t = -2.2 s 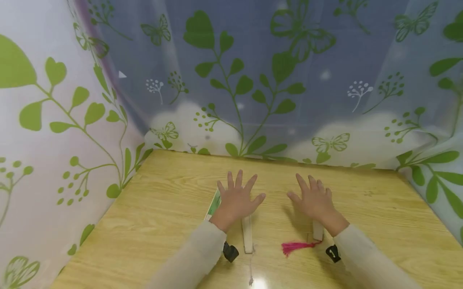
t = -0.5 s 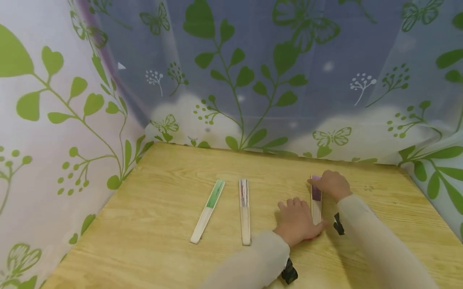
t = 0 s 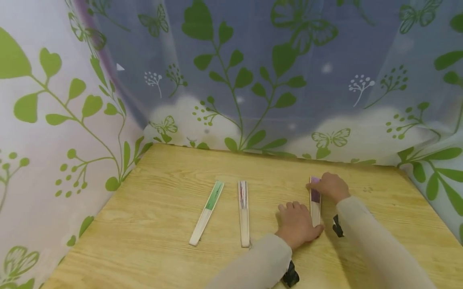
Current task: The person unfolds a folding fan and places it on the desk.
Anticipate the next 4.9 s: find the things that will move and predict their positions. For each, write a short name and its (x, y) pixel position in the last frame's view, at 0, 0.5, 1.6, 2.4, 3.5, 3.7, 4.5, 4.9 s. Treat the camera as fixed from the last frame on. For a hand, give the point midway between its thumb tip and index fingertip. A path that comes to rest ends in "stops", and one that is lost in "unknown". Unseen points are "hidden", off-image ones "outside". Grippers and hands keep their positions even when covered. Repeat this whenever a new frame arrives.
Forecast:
purple folding fan with pink tassel: (315, 206) (313, 205) (300, 197) (289, 192) (263, 206) (260, 206) (260, 200) (261, 193)
left hand: (308, 216) (308, 218) (298, 216) (288, 212) (262, 222) (260, 221) (258, 212) (257, 208)
right hand: (310, 186) (309, 186) (301, 177) (286, 165) (265, 185) (263, 187) (265, 189) (267, 186)

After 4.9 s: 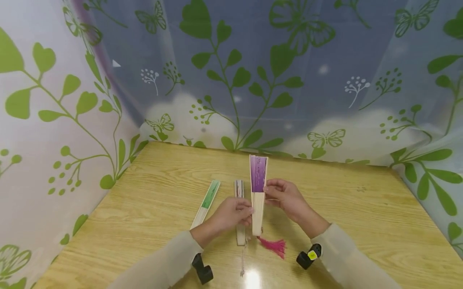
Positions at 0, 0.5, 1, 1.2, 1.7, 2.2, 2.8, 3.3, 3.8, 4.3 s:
purple folding fan with pink tassel: (258, 193) (256, 185) (255, 179) (254, 178) (251, 173) (248, 171) (248, 170) (248, 169) (244, 166) (244, 164)
left hand: (253, 207) (250, 204) (248, 199) (246, 197) (242, 193) (238, 190) (237, 188) (236, 188) (232, 182) (232, 179)
right hand: (263, 185) (265, 183) (268, 181) (269, 180) (278, 173) (268, 181) (269, 185) (270, 185) (271, 189) (272, 192)

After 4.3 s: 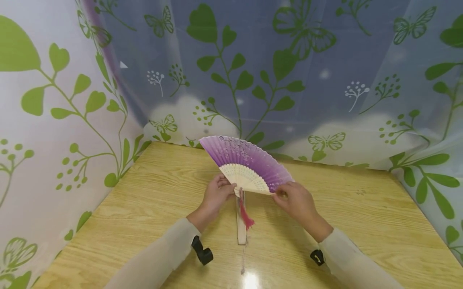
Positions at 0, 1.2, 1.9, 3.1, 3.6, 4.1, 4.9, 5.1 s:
purple folding fan with pink tassel: (246, 165) (274, 158) (311, 174) (332, 209) (339, 211) (342, 211) (339, 216) (339, 216)
left hand: (234, 179) (252, 171) (281, 176) (295, 190) (303, 191) (303, 190) (273, 174) (265, 175)
right hand: (273, 193) (285, 203) (300, 217) (304, 228) (317, 229) (319, 228) (290, 192) (282, 185)

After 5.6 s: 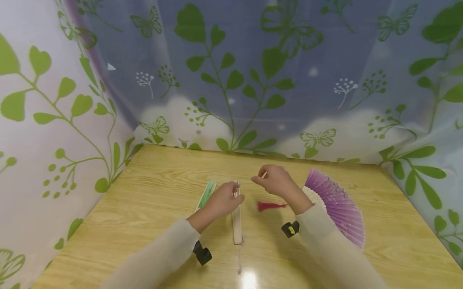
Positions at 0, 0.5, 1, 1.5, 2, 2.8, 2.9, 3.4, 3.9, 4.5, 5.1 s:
white folding fan with red blossoms: (237, 214) (237, 214) (237, 214) (235, 209) (236, 209) (237, 200) (237, 198) (240, 189) (243, 187) (243, 197) (242, 201)
left hand: (241, 188) (236, 209) (235, 214) (235, 213) (235, 214) (236, 208) (237, 206) (246, 194) (247, 192) (243, 204) (240, 208)
right hand: (254, 178) (239, 182) (235, 188) (233, 192) (234, 192) (236, 182) (236, 180) (238, 171) (242, 168) (244, 177) (247, 185)

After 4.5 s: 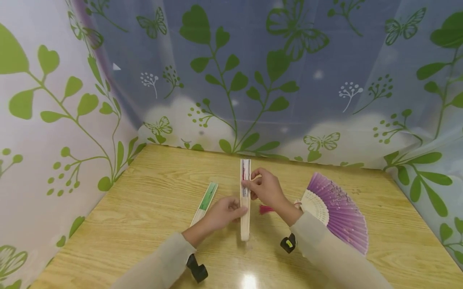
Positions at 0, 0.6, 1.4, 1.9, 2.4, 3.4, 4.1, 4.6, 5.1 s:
white folding fan with red blossoms: (245, 199) (245, 204) (245, 200) (246, 198) (246, 192) (245, 180) (239, 175) (235, 172) (233, 170)
left hand: (245, 207) (242, 210) (241, 206) (241, 205) (239, 202) (233, 193) (227, 190) (221, 187) (218, 185)
right hand: (246, 179) (249, 187) (251, 186) (251, 185) (254, 184) (263, 182) (263, 178) (260, 186) (261, 189)

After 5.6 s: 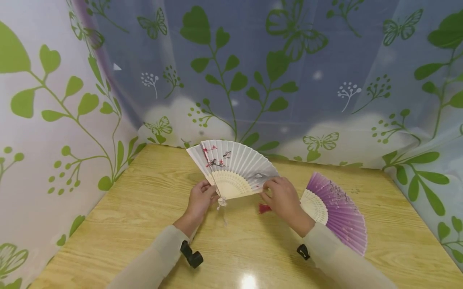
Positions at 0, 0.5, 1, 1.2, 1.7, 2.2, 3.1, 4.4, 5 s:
white folding fan with red blossoms: (231, 168) (232, 166) (233, 164) (235, 163) (246, 171) (254, 181) (257, 199) (259, 205) (260, 204)
left hand: (216, 182) (214, 178) (214, 174) (214, 172) (219, 168) (225, 170) (233, 181) (234, 186) (226, 173)
right hand: (262, 190) (263, 196) (262, 202) (261, 204) (253, 215) (245, 224) (242, 231) (241, 232) (237, 218)

